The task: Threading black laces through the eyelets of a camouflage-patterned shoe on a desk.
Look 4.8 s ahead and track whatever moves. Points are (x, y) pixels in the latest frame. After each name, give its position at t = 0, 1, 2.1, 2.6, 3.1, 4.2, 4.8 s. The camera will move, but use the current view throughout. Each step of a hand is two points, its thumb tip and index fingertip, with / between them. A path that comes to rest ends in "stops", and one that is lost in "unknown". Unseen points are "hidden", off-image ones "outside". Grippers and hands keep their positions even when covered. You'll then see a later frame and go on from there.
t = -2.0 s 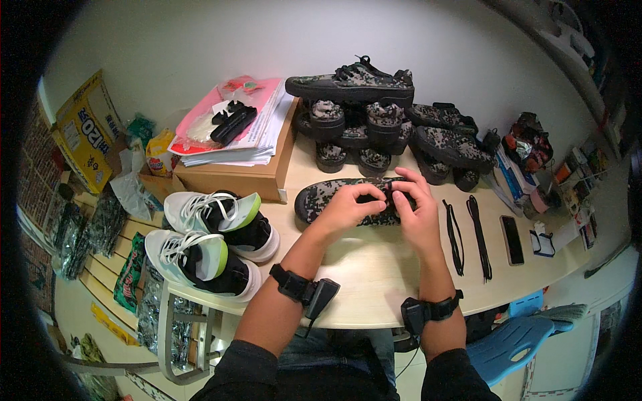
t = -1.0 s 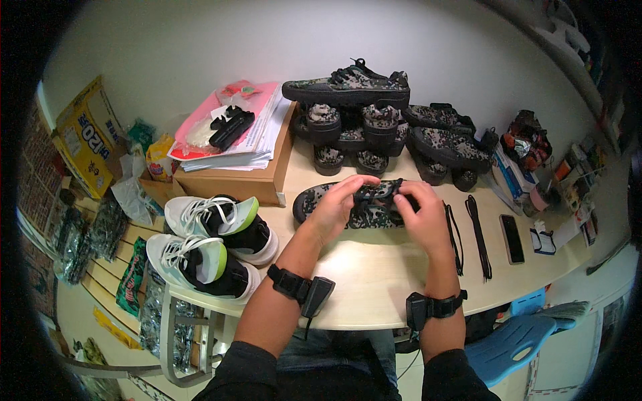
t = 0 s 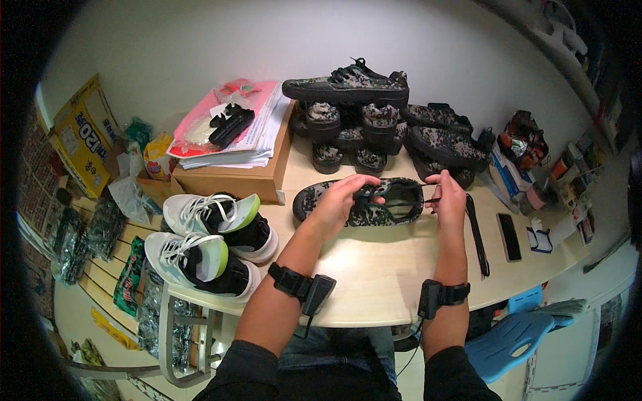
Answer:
black shoelace: (421, 190) (377, 195) (398, 187) (398, 193) (418, 182) (387, 191) (378, 194)
left hand: (360, 175)/(378, 180) (373, 201)/(375, 195) (364, 185)/(379, 181) (365, 184)/(381, 185) (368, 187)/(379, 185) (363, 204)/(371, 180) (366, 201)/(370, 192)
right hand: (445, 171)/(431, 184) (383, 200)/(382, 191) (404, 187)/(402, 181) (410, 198)/(398, 188) (461, 184)/(458, 187) (391, 203)/(392, 201) (378, 198)/(383, 196)

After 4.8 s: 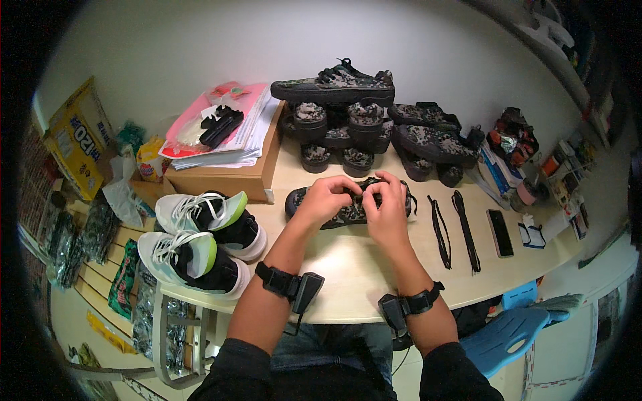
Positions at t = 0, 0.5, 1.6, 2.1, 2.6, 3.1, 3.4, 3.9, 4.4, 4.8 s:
black shoelace: (365, 191) (361, 192) (397, 175) (378, 183) (382, 184) (369, 186) (369, 187) (411, 184) (415, 204) (360, 190)
left hand: (353, 199)/(357, 190) (355, 192)/(356, 192) (345, 196)/(355, 176) (347, 197)/(362, 186) (350, 194)/(364, 180) (350, 194)/(359, 162) (349, 192)/(356, 163) (352, 192)/(358, 165) (355, 196)/(362, 176) (352, 197)/(363, 184)
right hand: (365, 196)/(371, 193) (362, 198)/(364, 194) (424, 171)/(421, 169) (385, 190)/(377, 177) (385, 191)/(387, 188) (370, 193)/(379, 199) (369, 195)/(380, 203) (424, 168)/(414, 171) (429, 178)/(433, 176) (369, 197)/(366, 185)

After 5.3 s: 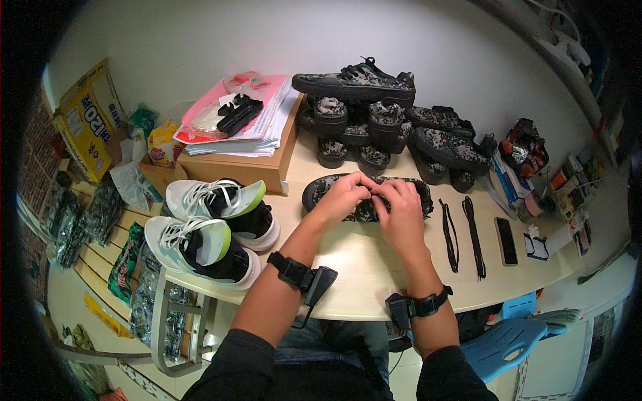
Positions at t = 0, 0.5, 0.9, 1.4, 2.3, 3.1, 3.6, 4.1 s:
black shoelace: (373, 193) (374, 191) (378, 192) (374, 193) (377, 198) (375, 191) (420, 189) (394, 195)
right hand: (378, 199)/(377, 189) (376, 197)/(376, 191) (380, 196)/(381, 186) (378, 198)/(377, 183) (389, 192)/(387, 176) (389, 187)/(387, 183) (462, 182)/(459, 177) (427, 187)/(425, 185)

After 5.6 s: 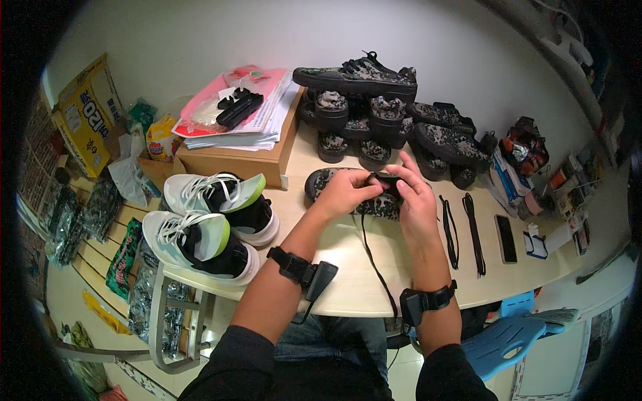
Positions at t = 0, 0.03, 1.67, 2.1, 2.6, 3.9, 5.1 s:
black shoelace: (369, 198) (371, 199) (384, 176) (367, 197) (372, 203) (380, 187) (371, 187)
left hand: (382, 187)/(381, 183) (384, 189)/(383, 186) (366, 164)/(379, 162) (360, 158)/(374, 159) (360, 158)/(374, 158) (367, 167)/(377, 170) (378, 181)/(378, 171)
right hand: (397, 184)/(390, 172) (398, 184)/(391, 171) (428, 179)/(424, 176) (369, 204)/(381, 203) (378, 199)/(385, 201) (387, 193)/(390, 187) (378, 199)/(372, 184)

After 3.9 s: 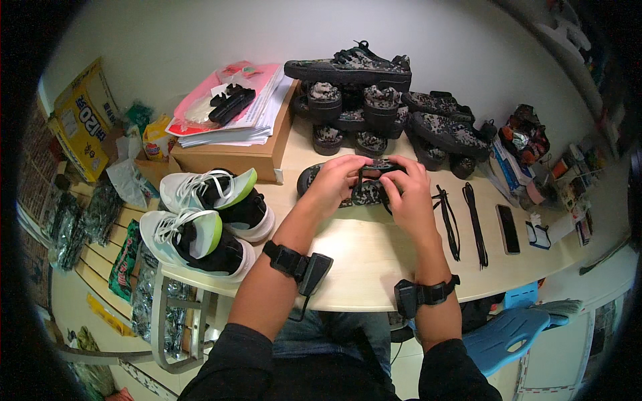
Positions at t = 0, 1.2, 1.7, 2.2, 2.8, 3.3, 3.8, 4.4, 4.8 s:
black shoelace: (373, 178) (364, 178) (365, 173) (354, 175) (342, 177) (340, 179) (346, 184) (358, 183) (374, 172)
left hand: (359, 159)/(370, 161) (370, 172)/(371, 162) (361, 164)/(367, 161) (359, 160)/(373, 155) (361, 160)/(370, 164) (361, 159)/(374, 161) (362, 161)/(368, 165) (350, 149)/(374, 158) (354, 151)/(376, 160)
right hand: (381, 184)/(384, 178) (371, 191)/(365, 175) (381, 189)/(369, 169) (377, 193)/(367, 172) (377, 190)/(372, 171) (372, 192)/(367, 167) (384, 191)/(376, 164) (379, 191)/(376, 157) (402, 186)/(412, 139)

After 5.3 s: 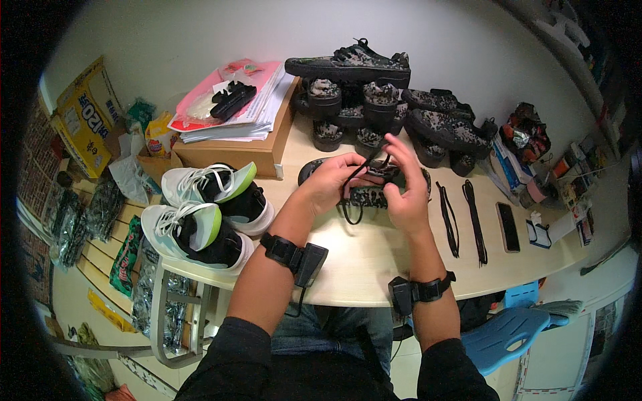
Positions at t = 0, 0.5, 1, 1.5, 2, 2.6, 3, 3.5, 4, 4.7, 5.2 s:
black shoelace: (359, 175) (355, 179) (357, 179) (358, 180) (418, 186) (378, 169) (377, 175) (372, 172) (386, 171) (389, 164) (424, 169)
left hand: (365, 164)/(368, 165) (362, 162)/(366, 160) (363, 165)/(371, 147) (361, 160)/(372, 153) (356, 149)/(368, 151) (365, 169)/(366, 165) (371, 180)/(368, 181) (370, 168)/(367, 168) (373, 172)/(375, 169) (364, 161)/(367, 166) (371, 173)/(374, 170)
right hand: (395, 183)/(394, 146) (379, 189)/(370, 173) (379, 186)/(375, 159) (379, 183)/(378, 158) (460, 173)/(462, 167) (382, 178)/(387, 172) (382, 179)/(389, 174) (366, 183)/(376, 176) (385, 167)/(391, 169) (393, 161)/(394, 160) (458, 158)/(453, 157)

